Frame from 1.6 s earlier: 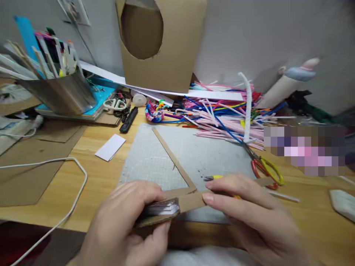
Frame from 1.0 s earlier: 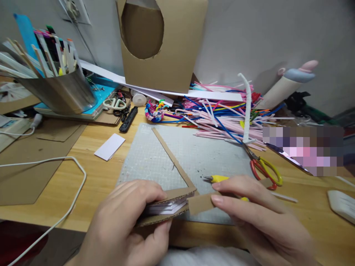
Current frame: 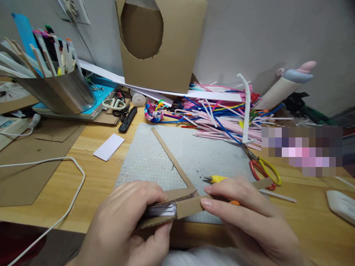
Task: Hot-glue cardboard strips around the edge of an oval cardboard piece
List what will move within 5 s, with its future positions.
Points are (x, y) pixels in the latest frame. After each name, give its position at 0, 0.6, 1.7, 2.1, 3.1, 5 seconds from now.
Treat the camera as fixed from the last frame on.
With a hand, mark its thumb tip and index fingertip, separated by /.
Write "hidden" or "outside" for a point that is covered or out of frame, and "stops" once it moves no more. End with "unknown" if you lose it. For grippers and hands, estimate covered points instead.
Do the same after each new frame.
oval cardboard piece with white paper inside: (165, 207) (165, 206) (164, 205) (170, 198) (170, 197) (161, 201)
long cardboard strip: (199, 204) (197, 202) (214, 194) (214, 194) (198, 199) (192, 199)
left hand: (157, 211)/(167, 205) (156, 209)/(167, 205) (155, 211)/(166, 200) (150, 211)/(172, 212) (148, 216)/(174, 211) unknown
right hand: (227, 206)/(202, 207) (225, 204)/(198, 203) (227, 200)/(198, 200) (222, 203)/(196, 205) (209, 203)/(195, 196) (198, 208)/(175, 211)

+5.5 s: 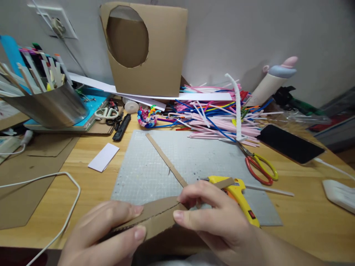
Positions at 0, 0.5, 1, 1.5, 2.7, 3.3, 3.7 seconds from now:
oval cardboard piece with white paper inside: (152, 211) (158, 215) (160, 220) (159, 221) stops
long cardboard strip: (180, 210) (194, 212) (191, 219) (188, 224) (189, 222) stops
right hand: (188, 216)/(171, 224) (199, 222)/(180, 230) (199, 238)/(180, 239) (196, 239)/(185, 236) (191, 228)/(187, 237) (194, 232)/(186, 239) (191, 228)/(188, 236)

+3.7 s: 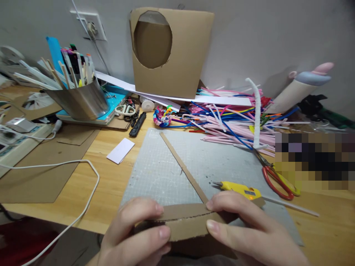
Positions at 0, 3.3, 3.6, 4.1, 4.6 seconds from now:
left hand: (158, 237)/(163, 239) (164, 238)/(175, 234) (168, 232)/(174, 229) (169, 230)/(170, 233) (106, 189)/(110, 215)
right hand: (213, 225)/(207, 234) (226, 237)/(208, 234) (223, 231)/(206, 230) (223, 232)/(205, 227) (220, 231)/(205, 231)

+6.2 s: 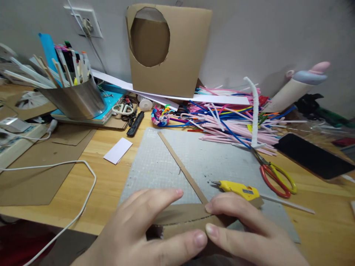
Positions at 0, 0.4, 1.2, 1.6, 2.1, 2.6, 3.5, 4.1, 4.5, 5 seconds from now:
oval cardboard piece with white paper inside: (177, 217) (188, 213) (182, 216) (183, 216) (165, 209) (171, 209) (186, 255) (200, 215) (189, 206) (180, 198)
long cardboard strip: (214, 219) (215, 215) (211, 215) (212, 215) (221, 188) (262, 171) (75, 210) (112, 217) (187, 129) (238, 68)
yellow hot glue gun: (240, 190) (240, 190) (240, 190) (240, 190) (240, 190) (240, 190) (240, 190) (240, 190) (240, 190) (254, 189)
left hand: (175, 238)/(200, 235) (182, 246)/(210, 226) (165, 237)/(183, 232) (162, 233)/(184, 228) (160, 227)/(179, 210) (170, 229)/(190, 212) (164, 226)/(184, 215) unknown
right hand: (211, 232)/(203, 239) (217, 236)/(204, 232) (209, 224)/(202, 235) (220, 226)/(209, 233) (238, 224)/(228, 231) (247, 191)/(219, 173) unknown

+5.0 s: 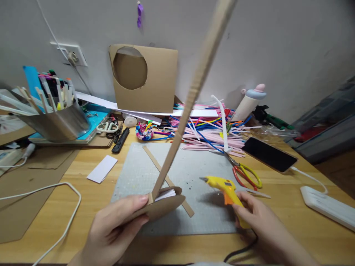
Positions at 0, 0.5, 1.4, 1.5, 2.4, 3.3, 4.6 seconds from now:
oval cardboard piece with white paper inside: (158, 205) (162, 199) (162, 206) (163, 206) (160, 208) (154, 211) (159, 207)
long cardboard strip: (191, 100) (200, 157) (127, 77) (115, 77) (69, 176) (69, 201) (80, 197)
yellow hot glue gun: (227, 190) (237, 185) (220, 199) (219, 197) (212, 184) (213, 196) (224, 194)
left hand: (141, 212)/(148, 199) (152, 201)/(157, 183) (158, 187)/(163, 180) (157, 187)/(164, 181) (135, 198)/(146, 191) (144, 209)/(155, 197) (140, 205)/(151, 193)
right hand: (228, 204)/(229, 205) (230, 201)/(221, 187) (211, 245)/(192, 210) (210, 240)/(194, 208) (205, 192)/(199, 208) (196, 207)/(208, 222) (208, 200)/(230, 223)

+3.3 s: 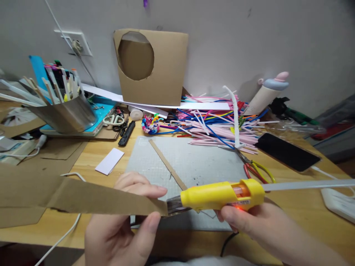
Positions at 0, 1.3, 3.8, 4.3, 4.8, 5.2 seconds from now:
oval cardboard piece with white paper inside: (164, 210) (168, 205) (165, 204) (166, 204) (169, 203) (172, 202)
long cardboard strip: (72, 196) (85, 192) (105, 194) (106, 194) (96, 188) (87, 183)
yellow hot glue gun: (227, 196) (239, 193) (241, 195) (242, 195) (267, 210) (236, 209)
left hand: (153, 206)/(165, 195) (148, 201)/(160, 190) (139, 200)/(143, 188) (137, 201)/(146, 189) unknown
right hand: (209, 207)/(221, 223) (222, 200)/(244, 224) (228, 198)/(249, 225) (230, 201)/(248, 221) (244, 219)/(242, 217) (219, 216)/(220, 228)

